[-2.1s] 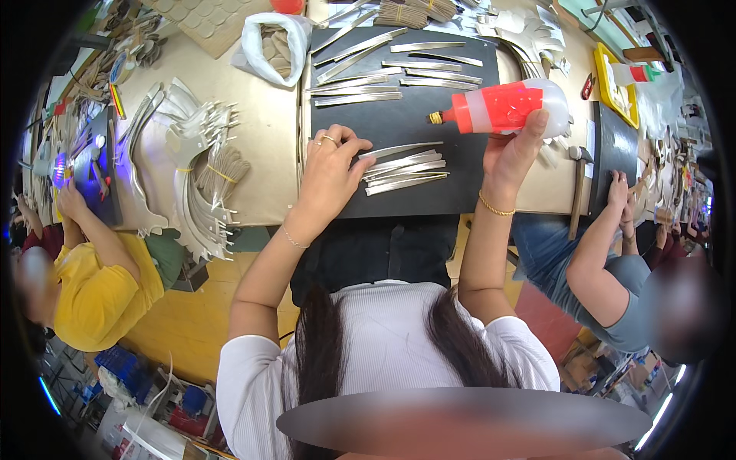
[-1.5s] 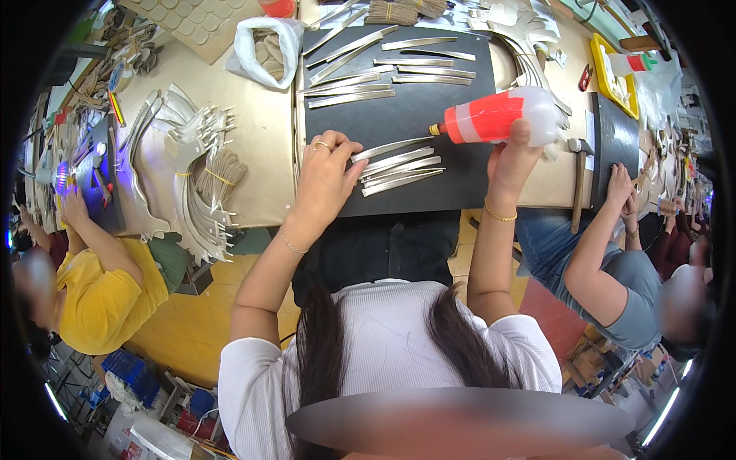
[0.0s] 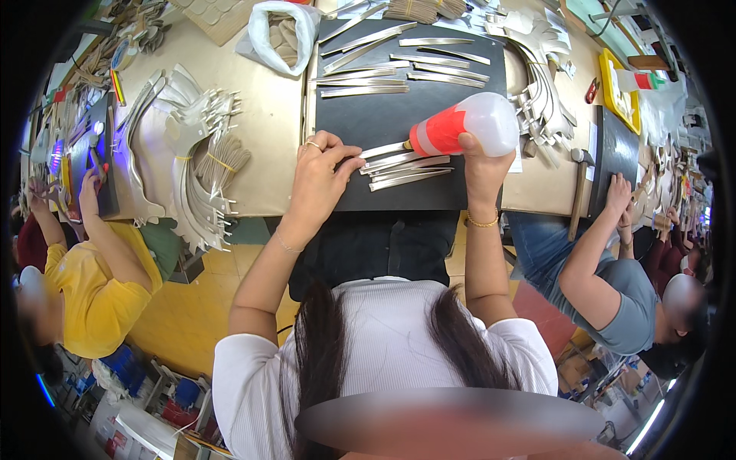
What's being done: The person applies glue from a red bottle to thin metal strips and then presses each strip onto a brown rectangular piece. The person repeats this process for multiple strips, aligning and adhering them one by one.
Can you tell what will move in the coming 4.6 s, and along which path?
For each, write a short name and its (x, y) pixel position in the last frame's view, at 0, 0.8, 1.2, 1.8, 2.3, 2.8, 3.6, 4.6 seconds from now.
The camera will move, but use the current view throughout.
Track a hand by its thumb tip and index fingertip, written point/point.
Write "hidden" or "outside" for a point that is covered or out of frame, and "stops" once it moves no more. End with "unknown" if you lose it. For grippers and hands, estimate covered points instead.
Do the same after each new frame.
red glue bottle: (462, 128) (433, 109) (518, 117) (522, 129) (523, 126) (492, 110) (438, 107) (530, 121)
thin metal strip: (391, 148) (389, 149) (384, 107) (370, 97) stops
thin metal strip: (394, 160) (394, 160) (394, 160) (403, 156) (398, 122) (392, 130) (378, 135) (376, 102)
left hand: (362, 163)/(356, 152) (360, 163)/(351, 146) (347, 125)/(341, 116) (368, 165)/(365, 155) (357, 140)/(358, 136) (355, 149)/(346, 138) (359, 151)/(350, 138) (348, 119)/(337, 106)
right hand: (451, 131)/(472, 112) (461, 105)/(449, 84) (566, 129)/(536, 97) (565, 139)/(539, 109) (562, 138)/(540, 108) (491, 111)/(505, 96) (422, 111)/(446, 89) (576, 136)/(547, 105)

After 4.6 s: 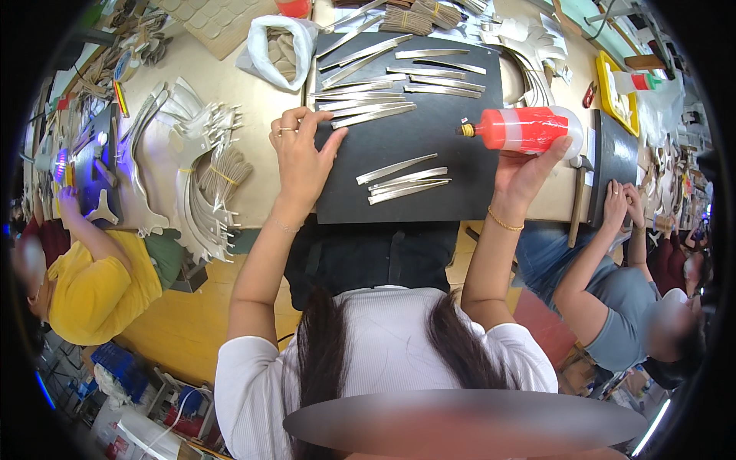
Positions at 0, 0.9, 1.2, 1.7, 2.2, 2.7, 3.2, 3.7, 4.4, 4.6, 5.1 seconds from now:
red glue bottle: (527, 130) (490, 157) (493, 144) (473, 134) (427, 137) (479, 121) (525, 143) (515, 146) (494, 133) (483, 124) (475, 118)
thin metal strip: (397, 168) (394, 166) (395, 156) (389, 159) (373, 168) (396, 157) (375, 123) stops
thin metal strip: (408, 177) (408, 177) (408, 177) (408, 177) (408, 177) (408, 177) (408, 177) (397, 146) (384, 139) (388, 141) (382, 143)
left hand: (347, 133)/(336, 119) (357, 188)/(352, 178) (356, 182)/(351, 174) (356, 182)/(351, 174) (358, 181)/(347, 156) (361, 178)/(358, 166) (366, 176)/(362, 162) (364, 170)/(360, 157) (350, 155)/(347, 148) (354, 164)/(353, 154) (346, 167)/(339, 158)
right hand: (572, 143)/(543, 113) (491, 166)/(514, 137) (492, 149)/(514, 123) (465, 137)/(488, 116) (403, 151)/(432, 118) (517, 124)/(497, 97) (567, 156)/(546, 124) (546, 154)/(535, 126) (511, 140)/(519, 112) (490, 130)/(503, 106) (467, 118)/(491, 98)

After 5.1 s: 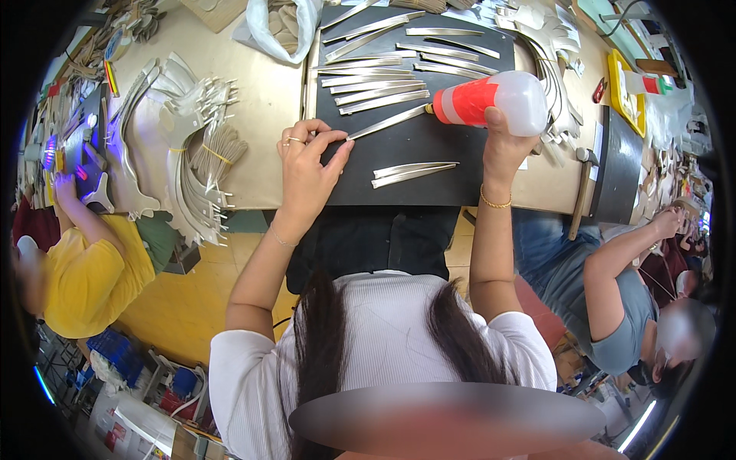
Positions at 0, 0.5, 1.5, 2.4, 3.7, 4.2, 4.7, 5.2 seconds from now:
red glue bottle: (489, 102) (481, 93) (436, 91) (522, 133) (497, 117) (460, 114) (416, 114) (538, 121)
thin metal strip: (388, 122) (387, 122) (367, 133) (383, 104) stops
thin metal strip: (414, 168) (414, 168) (414, 168) (412, 133) (404, 131) (387, 138) (389, 125) (391, 111)
left hand: (348, 146)/(341, 136) (349, 148)/(344, 137) (352, 147)/(341, 133) (373, 151)/(370, 142) (361, 154)/(367, 142) (359, 159)/(370, 146) (360, 152)/(348, 124) (356, 132)/(349, 120)
right hand: (482, 102)/(507, 84) (468, 94)/(493, 77) (467, 87)/(456, 68) (549, 146)/(550, 112) (489, 117)/(514, 99) (444, 121)/(469, 95) (397, 123)/(423, 87) (586, 137)/(558, 102)

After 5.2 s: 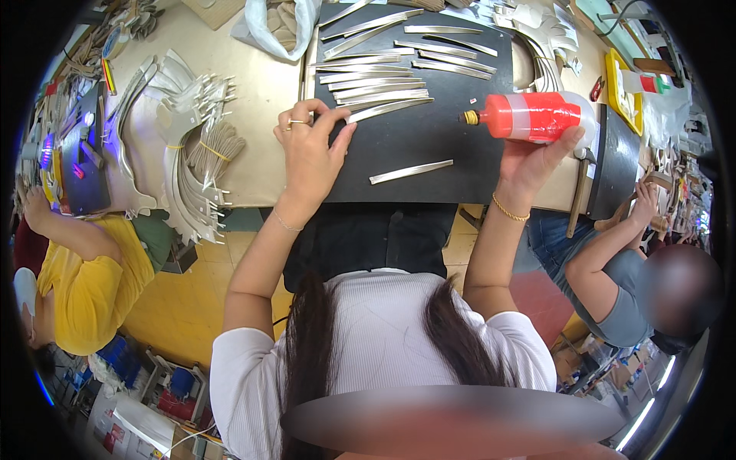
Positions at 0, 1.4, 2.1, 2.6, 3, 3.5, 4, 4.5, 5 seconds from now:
red glue bottle: (536, 118) (493, 157) (440, 154) (483, 118) (583, 120) (623, 43) (604, 58) (619, 56) (609, 56)
thin metal strip: (411, 171) (403, 166) (374, 176) (400, 169) (404, 148) (393, 136) stops
left hand: (354, 129)/(347, 117) (369, 180)/(366, 174) (365, 185)/(350, 158) (369, 185)/(351, 159) (363, 159)/(357, 149) (352, 154)/(338, 122) (348, 160)/(339, 131) (347, 160)/(353, 141) (354, 157)/(355, 144)
right hand: (583, 135)/(555, 100) (485, 168)/(516, 139) (422, 173)/(450, 134) (532, 130)/(498, 102) (632, 150)/(596, 97) (625, 44)/(627, 28) (585, 48)/(587, 42) (588, 19)/(590, 7) outside

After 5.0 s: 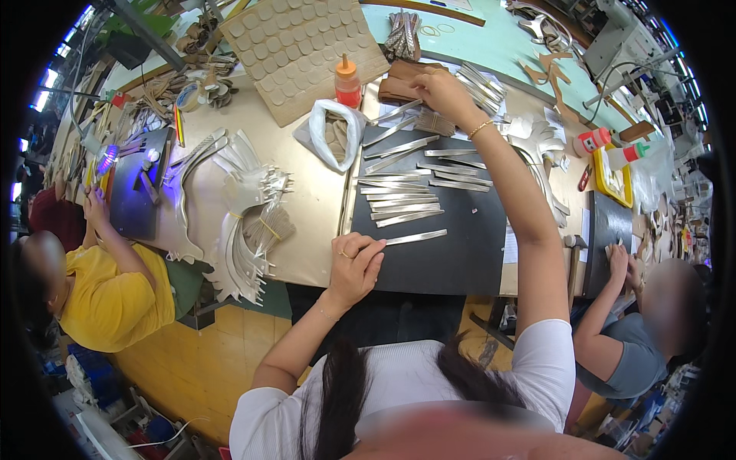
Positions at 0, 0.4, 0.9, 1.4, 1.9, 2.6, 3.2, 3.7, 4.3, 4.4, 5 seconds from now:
thin metal strip: (394, 113) hidden hidden hidden (532, 158) (551, 198) (547, 203) (509, 257) (433, 275) (431, 275) (442, 284)
stack of brown rectangular pieces: (407, 72) (407, 72) (407, 72) (407, 72) (418, 75) (416, 78) (431, 62) (429, 277) (418, 276) stops
left hand: (380, 254)/(383, 243) (380, 256)/(385, 244) (371, 204)/(369, 187) (371, 177)/(371, 159) (394, 89)/(393, 77) (392, 84)/(385, 81) (426, 62)/(417, 63) (407, 275)/(402, 261) (392, 304)/(398, 293) (393, 303)/(399, 291) (399, 291)/(399, 274)
right hand: (418, 90)/(414, 87) (387, 125)/(379, 117) (380, 121)/(379, 114) (380, 102)/(381, 96) (547, 160)/(553, 161) (574, 211)/(578, 212) (577, 215)/(579, 213) (548, 269)/(548, 263) (467, 282)/(469, 280) (462, 281)/(464, 279) (482, 286)/(480, 283)

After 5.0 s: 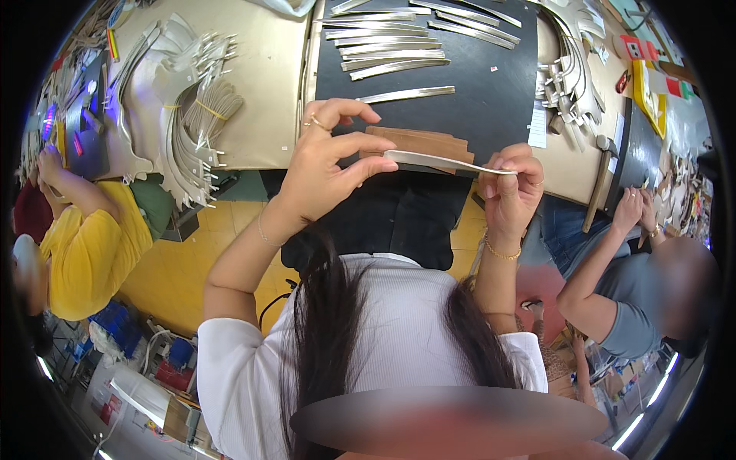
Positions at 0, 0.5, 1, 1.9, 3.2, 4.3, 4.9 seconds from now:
thin metal strip: (447, 162) (431, 155) (485, 182) (450, 128) (430, 154) stops
left hand: (386, 169)/(386, 146) (381, 153)/(378, 134) (388, 158)/(389, 144) (391, 146)/(394, 137) (398, 204)/(396, 171) stops
right hand: (504, 174)/(501, 168) (470, 179)/(474, 175) (538, 202)/(535, 201) (488, 168)/(486, 162) (470, 165)/(478, 161) stops

